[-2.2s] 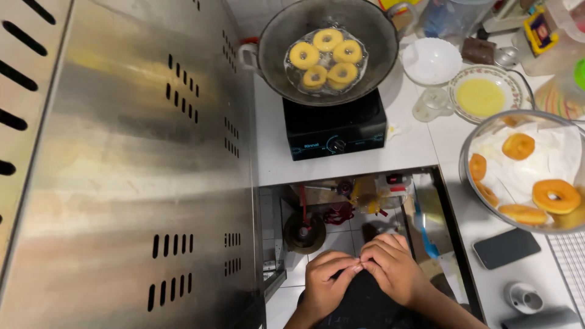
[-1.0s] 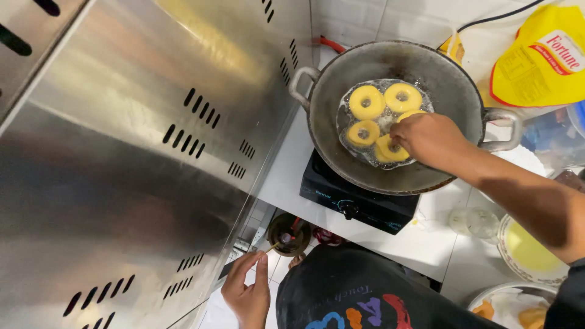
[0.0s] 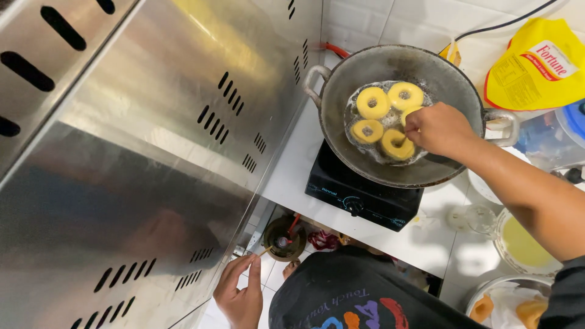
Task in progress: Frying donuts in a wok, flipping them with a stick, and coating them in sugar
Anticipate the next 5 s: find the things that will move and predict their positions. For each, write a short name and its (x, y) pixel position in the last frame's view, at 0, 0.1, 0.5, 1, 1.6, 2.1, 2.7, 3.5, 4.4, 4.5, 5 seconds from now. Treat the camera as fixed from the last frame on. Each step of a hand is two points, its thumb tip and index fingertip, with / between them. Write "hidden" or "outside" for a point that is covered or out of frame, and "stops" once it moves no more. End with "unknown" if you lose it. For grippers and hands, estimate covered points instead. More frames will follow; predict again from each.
wooden stick: (263, 252) (263, 253) (260, 257) (261, 259) (262, 258) (261, 260) (256, 261) (250, 265) (255, 265) stops
wooden stick: (402, 139) (401, 137) (423, 109) (427, 117) (425, 118) (403, 92) (388, 93) (370, 94) (378, 129) (376, 129) (374, 132)
left hand: (258, 260)/(256, 257) (258, 261)/(256, 257) (255, 265)/(253, 263) (254, 266)/(253, 263) (256, 264)/(254, 262) (253, 268)/(252, 266) (250, 268)/(249, 266) (245, 272)/(243, 270) (249, 273)/(246, 272) stops
right hand: (411, 133)/(408, 134) (409, 132)/(408, 132) (434, 100)/(434, 100) (435, 108)/(435, 111) (433, 106)/(436, 108) (406, 90)/(409, 89) (399, 81)/(399, 83) (377, 91)/(378, 95) (386, 124)/(386, 125) (382, 124)/(381, 125) (383, 126)/(381, 128)

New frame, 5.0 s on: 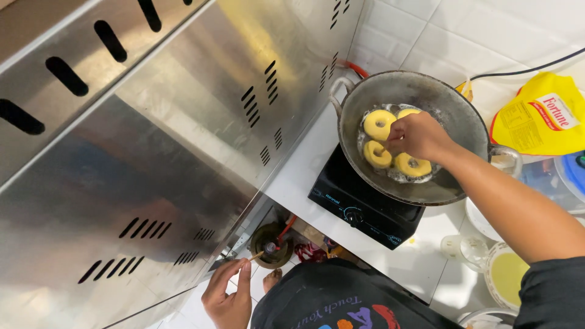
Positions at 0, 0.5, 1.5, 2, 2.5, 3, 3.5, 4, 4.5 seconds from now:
wooden stick: (255, 257) (262, 255) (294, 246) (288, 250) (268, 301) outside outside outside outside
wooden stick: (384, 149) (429, 123) (465, 142) (457, 196) (423, 262) outside outside outside outside
left hand: (248, 264)/(245, 261) (252, 260)/(252, 258) (287, 250)/(285, 250) (279, 252)/(279, 252) (261, 308)/(260, 305) outside outside outside outside
right hand: (394, 144)/(391, 146) (446, 134)/(444, 132) (478, 155)/(477, 157) (465, 212)/(467, 217) (422, 281)/(425, 273) outside outside outside outside

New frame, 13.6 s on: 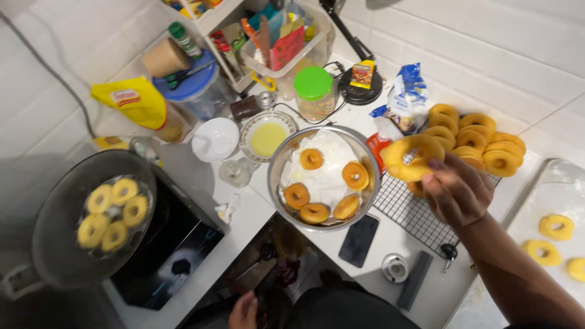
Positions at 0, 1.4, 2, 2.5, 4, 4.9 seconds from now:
golden fried donut: (413, 157) outside outside outside outside outside
right hand: (428, 178)/(427, 178) outside outside outside unknown

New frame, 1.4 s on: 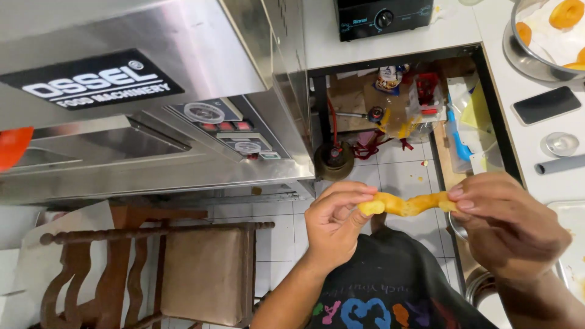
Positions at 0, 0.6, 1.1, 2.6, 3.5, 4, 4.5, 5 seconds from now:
golden fried donut: (408, 205) (417, 257) (445, 283) (398, 250) (360, 272) (401, 276) (481, 280) (544, 276)
left hand: (369, 210)/(370, 199) (365, 248)/(362, 239) (368, 258)/(360, 249) (340, 229)/(329, 217) (333, 237)/(327, 221) (358, 235)/(355, 216) (409, 239)/(404, 222) (441, 246)/(431, 234)
right hand: (454, 210)/(459, 206) (478, 220)/(488, 219) (487, 245)/(505, 250) outside (485, 256)/(491, 238) (505, 275)/(521, 261) (482, 258)/(503, 243) (508, 276)/(483, 254)

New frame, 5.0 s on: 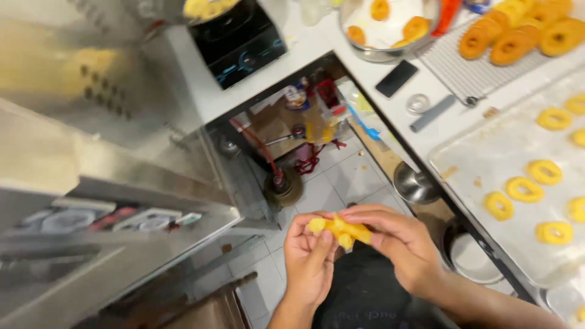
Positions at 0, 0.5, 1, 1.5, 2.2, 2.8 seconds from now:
golden fried donut: (340, 229) outside outside outside outside outside
left hand: (328, 231)/(320, 224) (424, 242)/(418, 217) (394, 276)/(377, 270) (399, 294)/(376, 299) (339, 286)/(331, 290) (354, 296)/(345, 298)
right hand: (370, 233)/(345, 224) (513, 277)/(527, 256) outside outside outside outside

